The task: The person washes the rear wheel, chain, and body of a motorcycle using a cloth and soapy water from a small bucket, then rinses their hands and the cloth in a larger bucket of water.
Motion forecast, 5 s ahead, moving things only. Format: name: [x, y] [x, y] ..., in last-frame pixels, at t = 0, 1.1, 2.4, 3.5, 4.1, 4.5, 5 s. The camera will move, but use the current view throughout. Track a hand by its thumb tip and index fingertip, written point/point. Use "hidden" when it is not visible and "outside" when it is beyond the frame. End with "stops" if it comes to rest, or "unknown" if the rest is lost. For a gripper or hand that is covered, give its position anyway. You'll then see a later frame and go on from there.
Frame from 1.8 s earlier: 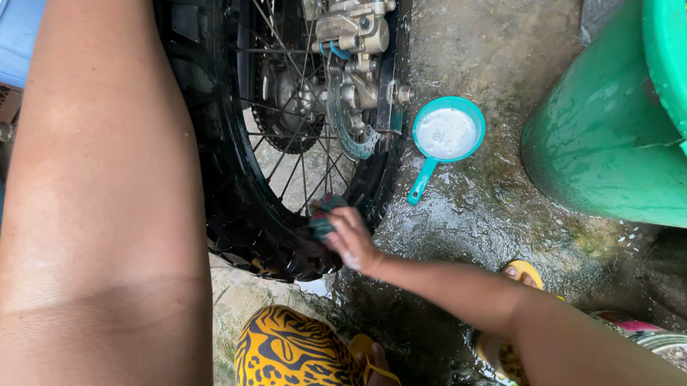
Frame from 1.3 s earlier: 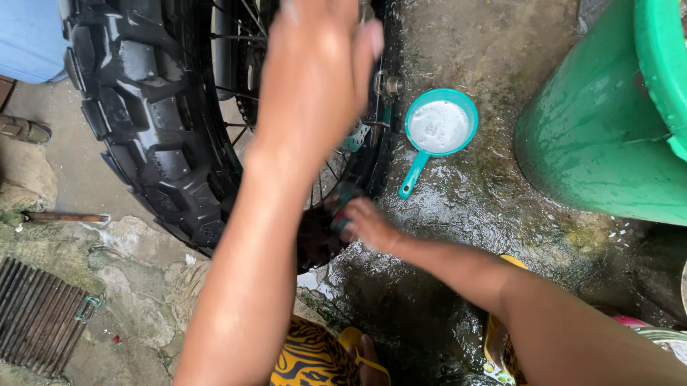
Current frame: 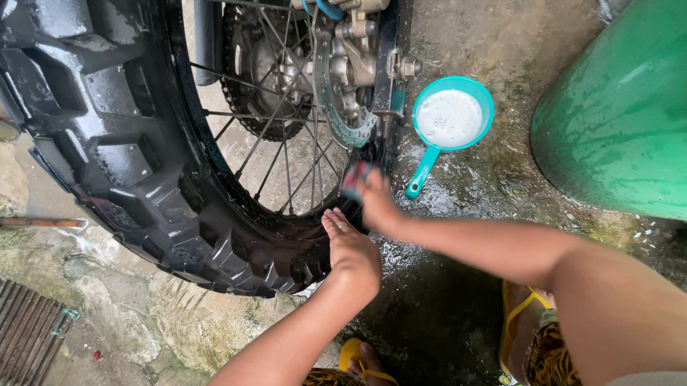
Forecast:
multicolored wash cloth: [359, 180] [368, 185] [436, 119] outside outside outside outside
left hand: [359, 257]/[343, 225] [374, 297]/[375, 282] [370, 227]/[369, 202] [382, 227]/[381, 203] [381, 229]/[379, 206] [383, 231]/[381, 214] [387, 189]/[364, 157]
right hand: [371, 207]/[350, 176] [376, 184]/[370, 178] [430, 142]/[438, 110] outside outside outside outside

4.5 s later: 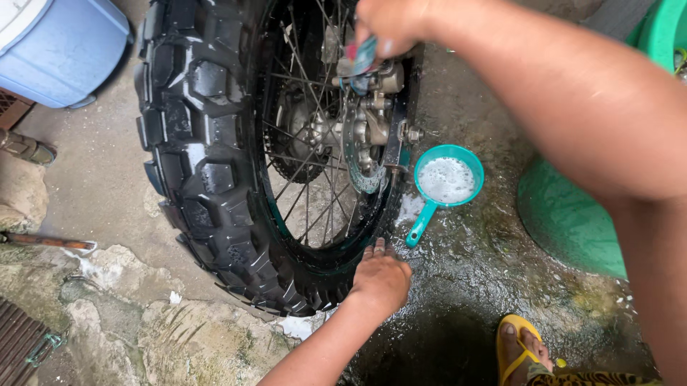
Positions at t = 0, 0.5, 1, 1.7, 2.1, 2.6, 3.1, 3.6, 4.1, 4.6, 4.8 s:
multicolored wash cloth: [361, 56] [381, 22] [366, 39] [391, 52] [363, 51] [380, 48] [393, 47] [380, 48] [394, 50] [421, 91] [422, 81]
left hand: [398, 281]/[396, 265] [408, 241]/[389, 211] [370, 132]/[343, 102] [367, 104]/[361, 105] [364, 108]/[361, 108] [362, 108]/[361, 106] [366, 107]/[361, 107] [367, 104]/[360, 107] [365, 109]/[360, 113] stops
right hand: [387, 56]/[361, 54] [390, 40]/[375, 36] [363, 47]/[351, 37] [386, 60]/[368, 50] [386, 50]/[361, 47] [406, 37]/[374, 49] [396, 60]/[397, 48] [400, 71]/[381, 66] [413, 73]/[397, 67] [423, 96]/[423, 65] [428, 75]/[428, 46]

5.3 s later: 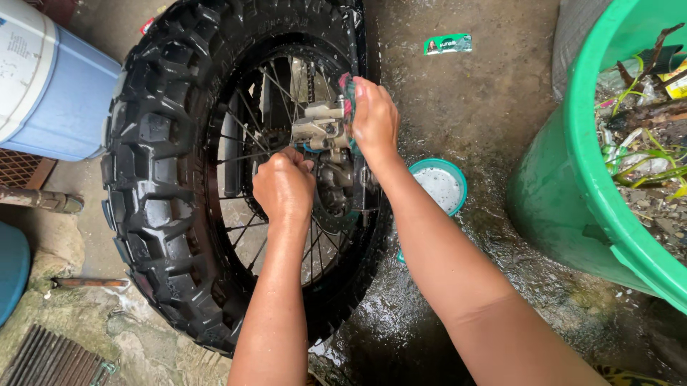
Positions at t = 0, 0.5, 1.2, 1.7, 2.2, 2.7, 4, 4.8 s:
multicolored wash cloth: [348, 105] [303, 138] [327, 98] [299, 147] [351, 111] [347, 159] [375, 163] [357, 158]
right hand: [361, 84]/[356, 75] [300, 124]/[293, 118] [291, 137]/[293, 134] [294, 135]/[296, 134] [368, 92]/[371, 97] [358, 155]/[362, 142] [370, 168]/[375, 155] [370, 163]/[355, 154]

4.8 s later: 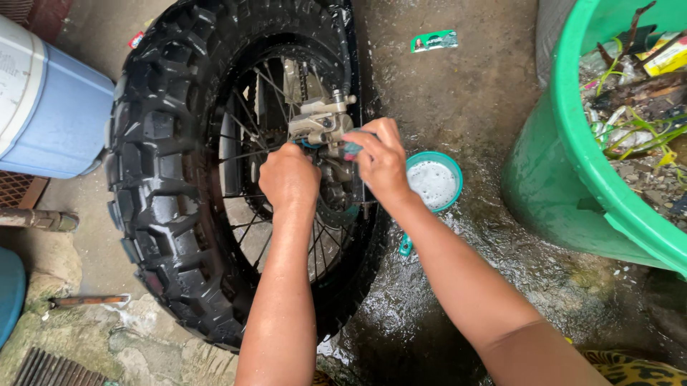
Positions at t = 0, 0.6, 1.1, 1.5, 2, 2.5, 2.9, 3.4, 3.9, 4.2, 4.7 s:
multicolored wash cloth: [353, 146] [369, 124] [373, 127] [375, 138] [356, 89] [303, 99] [304, 79] [270, 121] [301, 129] [298, 122] [312, 108]
right hand: [366, 150]/[351, 141] [365, 140]/[372, 136] [380, 147]/[376, 144] [383, 147]/[376, 147] [364, 77]/[355, 62] [294, 88]/[312, 107] [296, 75]/[296, 73] [296, 137]/[299, 134] [307, 127]/[258, 120] [313, 125]/[301, 131] [287, 109]/[285, 110]

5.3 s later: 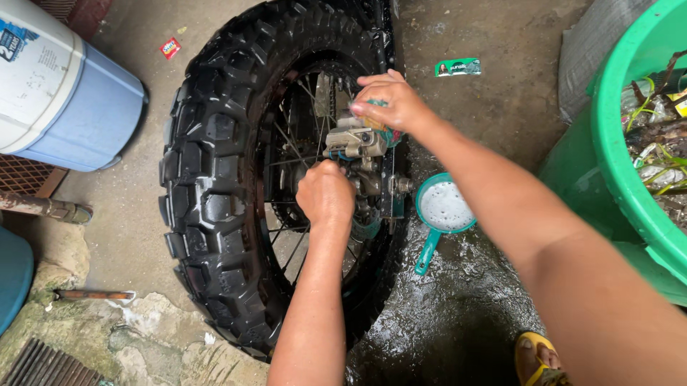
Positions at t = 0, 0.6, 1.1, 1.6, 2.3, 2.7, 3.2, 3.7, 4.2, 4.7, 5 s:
multicolored wash cloth: [378, 118] [397, 116] [399, 106] [432, 153] [453, 213] [456, 210] [471, 210] [500, 208] [446, 244] [444, 337] outside
small teal dipper with handle: [447, 204] [447, 204] [447, 204] [447, 204] [450, 204] [457, 204] [475, 209] [502, 217] [462, 265] [461, 345] outside
left hand: [341, 169]/[335, 176] [344, 171]/[341, 176] [341, 171]/[338, 174] [344, 175]/[340, 173] [437, 219]/[442, 233] [439, 219]/[430, 232] [453, 232]/[443, 253] [479, 255]/[453, 276] [439, 310]/[403, 328] outside outside
right hand: [359, 117]/[357, 110] [398, 114]/[394, 95] [411, 86]/[417, 76] [438, 137]/[432, 147] [440, 227]/[434, 220] [443, 219]/[445, 210] [462, 227]/[459, 217] [475, 222]/[474, 190] [457, 265]/[447, 251] outside/[508, 375] outside

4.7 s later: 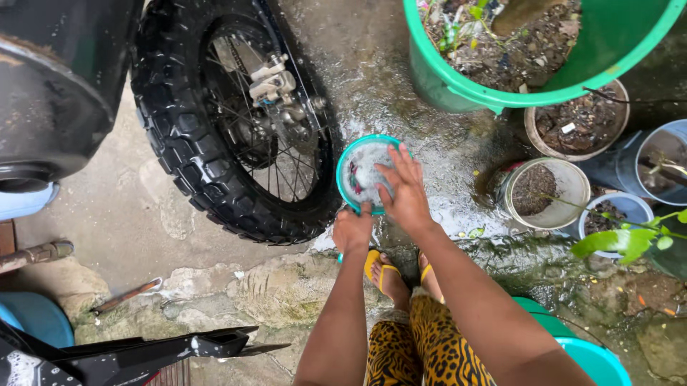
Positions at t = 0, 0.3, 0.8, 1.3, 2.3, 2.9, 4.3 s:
multicolored wash cloth: [365, 175] [391, 194] [430, 228] [488, 279] [488, 307] [481, 315] outside
small teal dipper with handle: [375, 175] [396, 193] [434, 226] [493, 281] [489, 305] [483, 314] [315, 382]
large teal bucket: [571, 354] [571, 354] [571, 354] [571, 354] [571, 354] [583, 354] outside
left hand: [368, 203]/[353, 215] [386, 220]/[374, 230] [422, 254]/[408, 261] [478, 305]/[461, 306] [476, 330]/[458, 330] [463, 337]/[446, 333] outside
right hand: [380, 185]/[378, 168] [403, 219]/[408, 190] [478, 248]/[490, 229] [551, 323]/[557, 310] [495, 359]/[502, 349] outside/[515, 367] outside

